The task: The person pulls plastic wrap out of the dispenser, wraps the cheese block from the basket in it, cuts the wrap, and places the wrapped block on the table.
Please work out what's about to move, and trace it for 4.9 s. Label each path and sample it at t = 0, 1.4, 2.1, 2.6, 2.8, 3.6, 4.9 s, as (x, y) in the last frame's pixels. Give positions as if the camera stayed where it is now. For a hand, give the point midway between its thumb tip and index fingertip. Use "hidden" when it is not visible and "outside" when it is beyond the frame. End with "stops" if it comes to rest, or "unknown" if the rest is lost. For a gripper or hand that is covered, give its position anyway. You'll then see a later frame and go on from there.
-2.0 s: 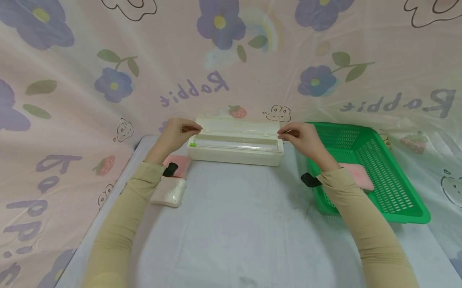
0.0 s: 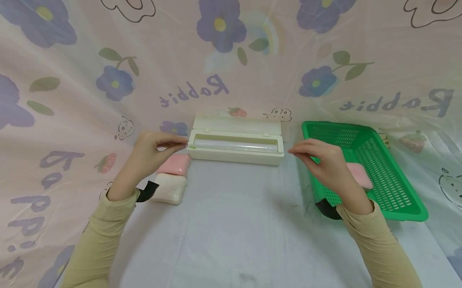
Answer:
clear plastic wrap sheet: (238, 149) (236, 170) (235, 185) (234, 188) stops
left hand: (186, 146) (179, 176) (187, 211) (190, 214) (190, 215) (185, 211) (184, 211)
right hand: (296, 155) (299, 192) (286, 224) (279, 231) (278, 232) (280, 244) (376, 156)

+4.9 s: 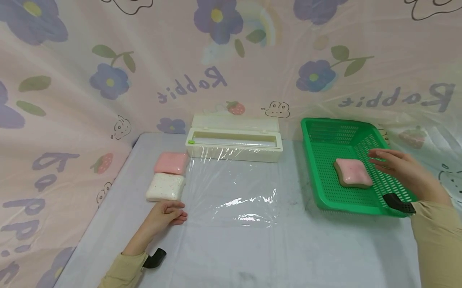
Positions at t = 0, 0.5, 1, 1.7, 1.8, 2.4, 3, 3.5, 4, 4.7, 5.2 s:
pink square cheese block: (353, 173) (353, 173) (353, 173) (347, 166) (346, 167) (349, 157) (331, 138) (278, 154) (241, 185) (233, 196) (232, 196)
right hand: (376, 153) (375, 156) (369, 158) (363, 161) (362, 162) (362, 152) (347, 130) (291, 144) (252, 178) (242, 188) (240, 189)

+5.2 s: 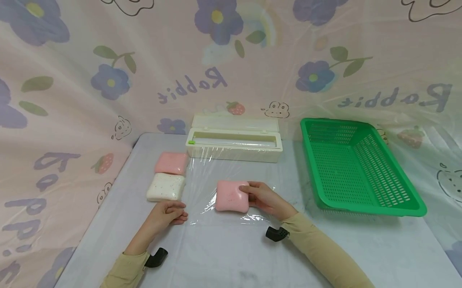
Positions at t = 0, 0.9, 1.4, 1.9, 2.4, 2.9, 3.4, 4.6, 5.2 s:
left hand: (184, 211) (185, 211) (184, 211) (184, 211) (185, 212) (190, 221) (193, 223) (193, 202) (195, 193)
right hand: (240, 188) (243, 184) (246, 183) (249, 185) (263, 190) (277, 221) (275, 223) (277, 204) (275, 197)

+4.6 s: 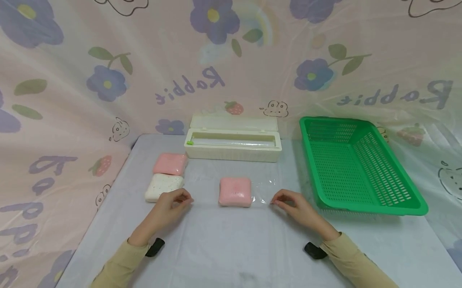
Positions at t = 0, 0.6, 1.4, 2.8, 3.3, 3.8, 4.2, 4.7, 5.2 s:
pink square cheese block: (235, 192) (235, 192) (235, 192) (234, 190) (234, 188) (235, 177) (235, 170) (236, 163) (235, 162)
clear plastic wrap sheet: (233, 182) (234, 181) (234, 181) (234, 179) (234, 177) (234, 170) (235, 166) (235, 163) (234, 162)
left hand: (192, 203) (193, 194) (196, 199) (227, 200) (228, 194) (226, 179) (227, 168) (226, 155) (222, 155)
right hand: (277, 204) (274, 197) (274, 197) (245, 199) (244, 192) (244, 176) (248, 167) (251, 157) (255, 157)

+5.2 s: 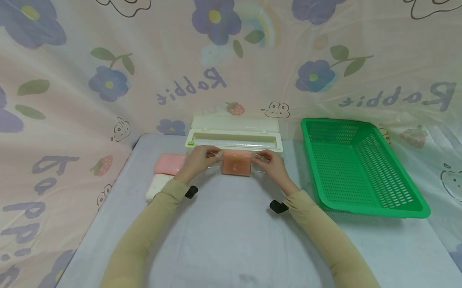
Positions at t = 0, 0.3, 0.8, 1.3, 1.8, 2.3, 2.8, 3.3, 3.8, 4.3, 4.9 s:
small green slide cutter: (191, 143) (191, 143) (191, 143) (191, 143) (191, 143) (191, 143) (191, 143) (191, 143) (190, 143) (192, 144) (206, 144)
left hand: (223, 155) (205, 160) (197, 157) (197, 157) (182, 147) (188, 141) (192, 143) stops
right hand: (256, 158) (267, 160) (272, 161) (271, 160) (269, 146) (225, 130) (206, 132) (192, 138) (191, 142) (195, 143) (207, 144)

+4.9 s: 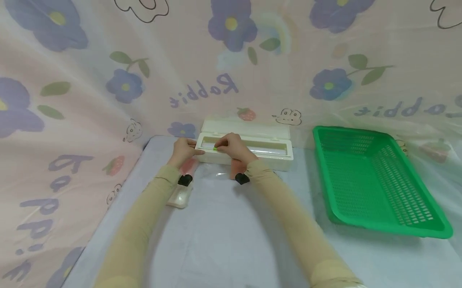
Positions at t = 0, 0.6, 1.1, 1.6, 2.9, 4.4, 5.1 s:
pink square cheese block: (243, 168) (243, 168) (243, 168) (243, 168) (243, 168) (248, 192) (248, 191)
clear plastic wrap sheet: (240, 169) (240, 169) (240, 169) (240, 169) (244, 170) (249, 193) (249, 191)
small green slide cutter: (216, 148) (239, 151) (245, 151) (268, 153) (289, 156) stops
left hand: (202, 148) (201, 148) (202, 149) (201, 148) (201, 152) (220, 179) (218, 181)
right hand: (217, 148) (242, 152) (249, 152) (273, 155) (288, 169) (283, 198) (272, 173)

